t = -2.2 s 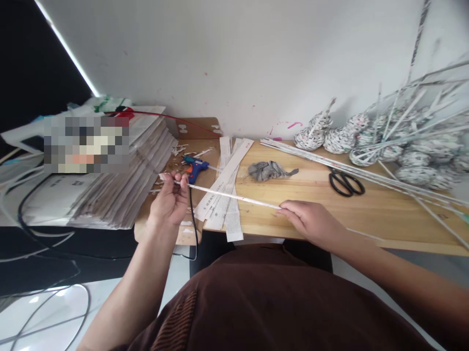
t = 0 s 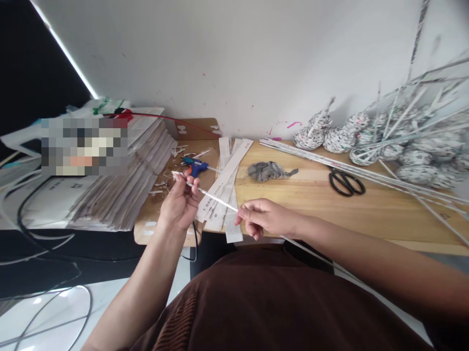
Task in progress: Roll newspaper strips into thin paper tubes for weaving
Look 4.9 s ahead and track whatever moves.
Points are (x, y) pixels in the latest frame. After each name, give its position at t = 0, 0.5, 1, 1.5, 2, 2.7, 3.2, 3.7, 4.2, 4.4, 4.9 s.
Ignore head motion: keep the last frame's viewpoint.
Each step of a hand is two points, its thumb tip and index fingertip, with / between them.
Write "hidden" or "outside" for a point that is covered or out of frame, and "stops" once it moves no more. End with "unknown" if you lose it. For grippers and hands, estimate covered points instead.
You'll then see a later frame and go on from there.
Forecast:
thin rolled paper tube: (253, 218) (251, 219) (253, 225) (256, 223) (230, 202) (247, 222) (238, 219) (224, 222) (217, 226) (216, 228) (209, 223)
blue hot glue gun: (196, 167) (196, 167) (196, 167) (196, 167) (196, 167) (196, 167) (196, 167) (196, 167) (193, 164) (194, 163) (200, 148)
left hand: (179, 175)/(185, 173) (184, 175)/(191, 175) (191, 180)/(196, 178) (200, 182)/(204, 180) (203, 183)/(207, 183) (202, 191)/(205, 183) (201, 189)/(202, 181) (186, 193)/(185, 191) (179, 195)/(177, 194) (178, 196)/(176, 196) (170, 192)/(167, 191)
right hand: (239, 207)/(240, 226) (234, 208)/(240, 222) (226, 203)/(232, 220) (224, 200)/(230, 213) (220, 203)/(229, 210) (215, 196)/(219, 209) (197, 183)/(202, 189) (189, 170)/(197, 181) (181, 176)/(194, 178) (185, 172)/(192, 173) (182, 168)/(190, 167)

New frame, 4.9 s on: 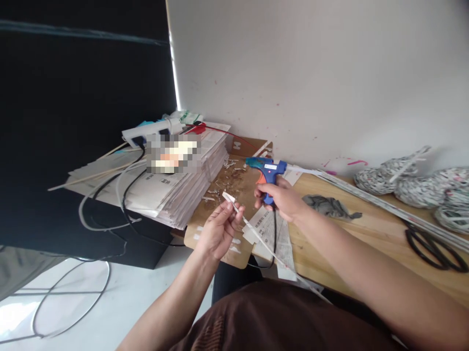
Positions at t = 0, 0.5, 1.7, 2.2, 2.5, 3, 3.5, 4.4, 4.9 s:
thin rolled paper tube: (270, 251) (275, 241) (279, 243) (279, 243) (278, 243) (275, 243) (266, 255) (272, 256) (283, 244)
blue hot glue gun: (269, 171) (278, 188) (276, 199) (278, 199) (279, 197) (280, 194) (255, 180) (248, 182) (251, 186)
left hand: (232, 206)/(232, 204) (236, 193)/(235, 190) (242, 192)/(236, 187) (242, 193)/(236, 187) (240, 193)/(234, 188) (236, 194)/(231, 189) (224, 207)/(217, 202) (234, 208)/(230, 207) (246, 207)/(244, 207)
right hand: (254, 187)/(259, 187) (273, 195)/(265, 202) (269, 211)/(263, 211) (270, 213)/(266, 213) (271, 211)/(270, 218) (270, 206)/(268, 210) (256, 178)/(251, 187) (240, 187)/(249, 197) (256, 219)/(263, 228)

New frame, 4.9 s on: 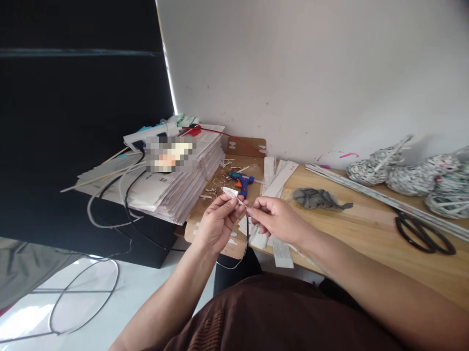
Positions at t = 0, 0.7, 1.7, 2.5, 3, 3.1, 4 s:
thin rolled paper tube: (270, 231) (263, 218) (268, 221) (286, 242) (322, 249) (331, 246) (335, 253)
left hand: (236, 199)/(234, 199) (245, 206)/(244, 206) (250, 208)/(245, 209) (250, 212)/(252, 209) (249, 213)/(245, 214) (250, 213)/(244, 216) (222, 242)/(224, 222)
right hand: (245, 210)/(253, 218) (263, 223)/(269, 228) (270, 224)/(276, 237) (265, 226)/(266, 242) (289, 209)/(287, 222) (298, 204)/(294, 214) (292, 215)/(291, 216)

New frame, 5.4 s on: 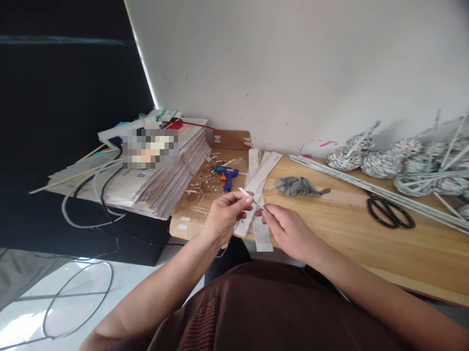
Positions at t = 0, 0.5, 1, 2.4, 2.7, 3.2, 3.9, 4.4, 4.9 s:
thin rolled paper tube: (270, 214) (277, 229) (280, 228) (272, 220) (274, 222) (274, 218) (285, 237) (288, 244) (285, 251)
left hand: (253, 198)/(251, 199) (248, 198)/(249, 200) (245, 194)/(250, 193) (241, 193)/(244, 195) (242, 190)/(246, 193) (248, 190)/(253, 195) (258, 199)/(258, 201) (263, 215)/(261, 208) (263, 226)/(262, 215)
right hand: (263, 211)/(265, 224) (259, 218)/(258, 230) (260, 214)/(257, 226) (268, 222)/(271, 234) (272, 223)/(273, 235) (269, 217)/(271, 226) (267, 204)/(260, 197) (263, 216)/(262, 218) (270, 225)/(268, 232)

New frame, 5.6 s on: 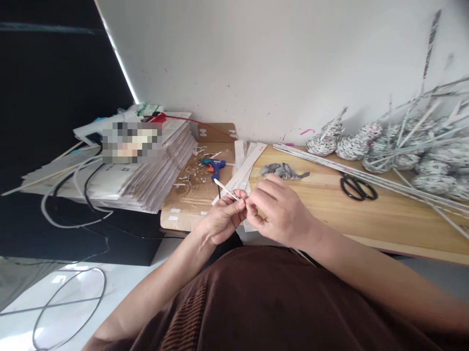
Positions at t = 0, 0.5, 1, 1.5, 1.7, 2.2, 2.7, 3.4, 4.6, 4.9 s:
thin rolled paper tube: (246, 206) (263, 223) (250, 209) (249, 208) (262, 223) (263, 225) (266, 224) (266, 227) (259, 220) (263, 218)
left hand: (246, 202)/(244, 196) (241, 201)/(245, 194) (245, 204)/(246, 195) (246, 206)/(248, 197) (245, 204)/(246, 196) (243, 197)/(242, 203) (242, 195)/(242, 196) (246, 198)/(245, 200) (245, 200)/(245, 195) (227, 186)/(229, 191)
right hand: (254, 203)/(253, 213) (248, 201)/(244, 200) (252, 201)/(250, 209) (254, 205)/(254, 211) (255, 200)/(255, 204) (264, 186)/(271, 201) (276, 227)/(282, 232) (249, 207)/(240, 197) (247, 216)/(249, 218) (269, 208)/(278, 221)

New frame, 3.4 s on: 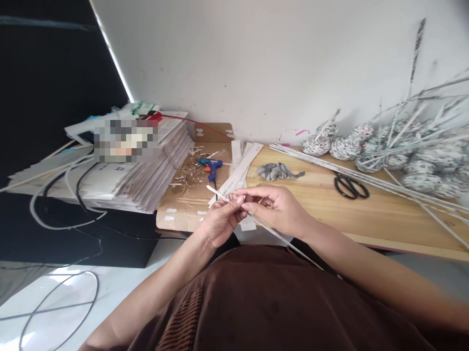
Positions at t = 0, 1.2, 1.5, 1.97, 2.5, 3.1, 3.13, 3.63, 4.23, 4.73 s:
thin rolled paper tube: (262, 225) (256, 219) (259, 216) (267, 212) (262, 216) (263, 218) (263, 218) (269, 214) (289, 209) (273, 202)
left hand: (243, 197)/(242, 199) (241, 199)/(242, 194) (223, 185)/(226, 190) (221, 181)/(230, 185) (229, 188)/(236, 187) (241, 195)/(249, 191) (241, 195)/(249, 191) (213, 174)/(221, 179) (180, 168)/(193, 166) (246, 176)/(252, 181)
right hand: (245, 206)/(237, 196) (244, 214)/(246, 217) (265, 207)/(274, 219) (273, 216)/(269, 222) (267, 216)/(262, 226) (251, 195)/(248, 197) (252, 195)/(250, 198) (282, 218)/(280, 221) (300, 215)/(297, 221) (276, 208)/(277, 215)

